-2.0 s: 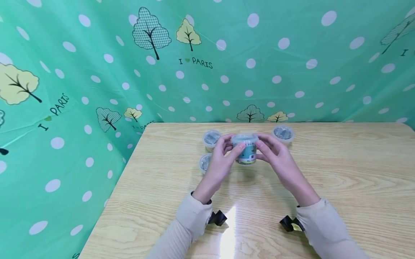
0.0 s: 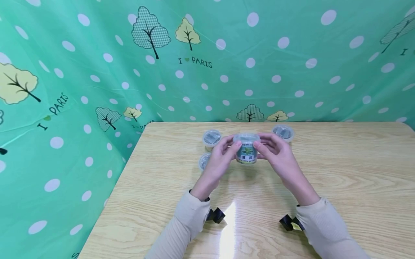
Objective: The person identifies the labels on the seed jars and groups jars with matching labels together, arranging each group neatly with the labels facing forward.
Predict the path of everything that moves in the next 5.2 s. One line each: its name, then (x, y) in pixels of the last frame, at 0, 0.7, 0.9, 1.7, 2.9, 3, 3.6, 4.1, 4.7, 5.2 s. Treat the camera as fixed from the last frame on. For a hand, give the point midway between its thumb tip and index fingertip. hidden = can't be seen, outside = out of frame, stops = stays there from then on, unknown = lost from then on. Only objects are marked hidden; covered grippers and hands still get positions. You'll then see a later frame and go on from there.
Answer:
clear seed jar with teal label: (246, 148) (241, 151) (242, 154) (243, 164) (242, 168) stops
left hand: (237, 139) (232, 143) (233, 146) (235, 156) (237, 159) (237, 158) (243, 146) (256, 143) (269, 140) (280, 138)
right hand: (254, 139) (248, 142) (248, 146) (249, 159) (247, 163) (248, 162) (259, 151) (273, 144) (288, 138) (295, 136)

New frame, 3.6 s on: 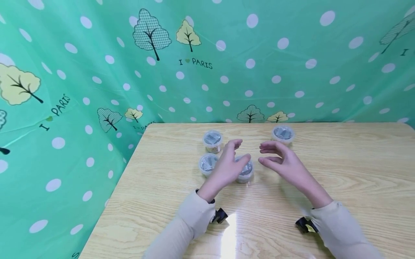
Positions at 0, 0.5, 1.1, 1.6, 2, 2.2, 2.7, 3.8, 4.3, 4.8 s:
left hand: (243, 146) (256, 144) (269, 140) (280, 139) (277, 136) (276, 136) (279, 136) (278, 136) (280, 136) (283, 136)
right hand: (259, 152) (273, 145) (288, 139) (296, 136) (298, 132) (297, 131) (291, 133) (292, 135) (294, 134) (296, 135)

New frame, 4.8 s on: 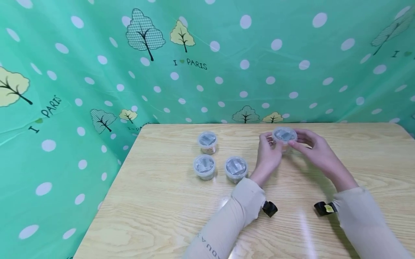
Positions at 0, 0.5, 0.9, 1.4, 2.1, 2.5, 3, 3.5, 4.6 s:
clear seed jar with orange label: (284, 139) (284, 136) (282, 138) (277, 141) (262, 148) (254, 150) (250, 155) stops
left hand: (277, 137) (277, 134) (274, 134) (267, 135) (252, 141) (243, 144) (238, 148) stops
right hand: (290, 136) (291, 134) (291, 135) (286, 137) (274, 144) (265, 146) (257, 147) stops

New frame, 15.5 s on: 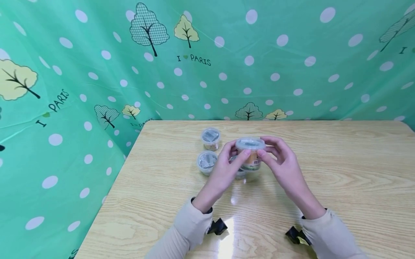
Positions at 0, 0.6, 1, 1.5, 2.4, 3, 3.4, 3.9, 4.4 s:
clear seed jar with orange label: (250, 154) (248, 153) (249, 153) (248, 153) (245, 144) (241, 137) stops
left hand: (244, 145) (241, 144) (243, 145) (242, 144) (237, 137) (233, 129) (231, 128) (233, 131) (233, 134)
right hand: (259, 145) (259, 144) (259, 145) (259, 143) (254, 135) (248, 130) (245, 130) (247, 132) (246, 135)

